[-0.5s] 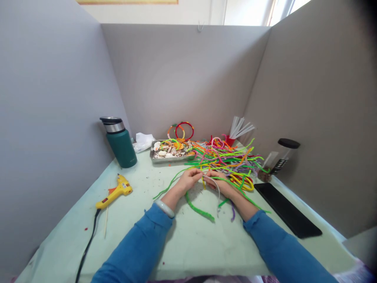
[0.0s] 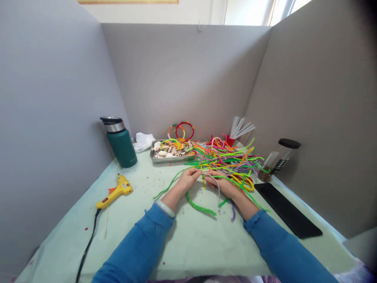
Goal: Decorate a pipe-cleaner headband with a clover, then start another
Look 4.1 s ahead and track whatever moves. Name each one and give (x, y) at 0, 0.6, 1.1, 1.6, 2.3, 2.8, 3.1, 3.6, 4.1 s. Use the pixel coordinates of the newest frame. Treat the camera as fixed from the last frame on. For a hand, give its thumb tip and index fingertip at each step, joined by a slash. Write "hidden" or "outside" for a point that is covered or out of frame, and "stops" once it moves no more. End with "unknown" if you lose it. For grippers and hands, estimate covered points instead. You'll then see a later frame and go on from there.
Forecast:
light green pipe cleaner: (236, 184) (220, 160) (221, 156) (220, 156) (218, 154) (213, 156) (214, 155) (214, 155) (220, 161)

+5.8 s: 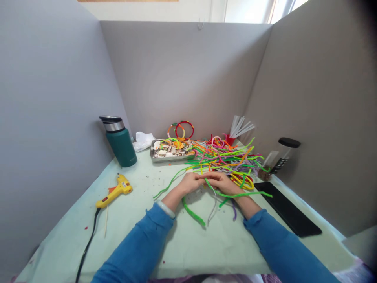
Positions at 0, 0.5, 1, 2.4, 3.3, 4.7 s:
light green pipe cleaner: (233, 197) (217, 196) (227, 173) stops
right hand: (207, 181)/(201, 178) (210, 171)/(207, 179) (213, 168)/(208, 177) (208, 177)/(210, 183) (207, 175)/(212, 180) (207, 174)/(211, 179)

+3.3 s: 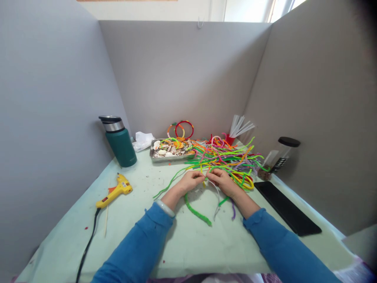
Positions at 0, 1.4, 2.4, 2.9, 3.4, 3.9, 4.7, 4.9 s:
light green pipe cleaner: (229, 174) (229, 174) (228, 174) (228, 174) (228, 174) (229, 173) (229, 187) (230, 186)
left hand: (206, 178)/(204, 182) (207, 180)/(206, 183) (204, 181)/(206, 182) (204, 181)/(206, 183) (204, 179)/(205, 175) stops

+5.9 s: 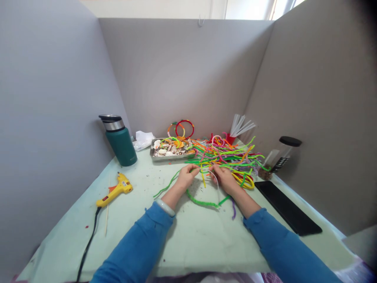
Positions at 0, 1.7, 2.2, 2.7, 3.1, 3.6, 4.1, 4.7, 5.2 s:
light green pipe cleaner: (227, 167) (224, 175) (218, 169) (201, 164) (196, 159) (200, 162) (204, 175) (204, 175) (204, 179)
left hand: (200, 170)/(200, 170) (199, 166)/(198, 167) (204, 172)/(202, 173) (203, 171)/(202, 173) (205, 177)/(204, 178) (204, 173)/(202, 176) stops
right hand: (214, 165)/(209, 172) (202, 184)/(203, 188) (205, 176)/(209, 183) (208, 175)/(206, 176) (208, 172)/(206, 174) (208, 172)/(209, 177) (206, 179)/(207, 182) (206, 180)/(208, 183) (205, 188)/(208, 191)

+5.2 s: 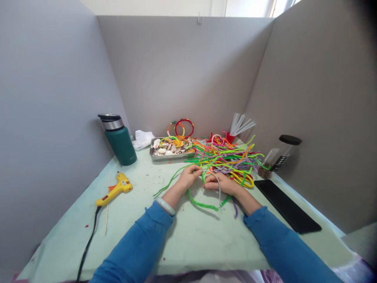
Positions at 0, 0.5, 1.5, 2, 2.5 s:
right hand: (205, 187)/(208, 190) (204, 189)/(208, 191) (205, 179)/(201, 180) (205, 179)/(205, 177) (206, 179)/(205, 178)

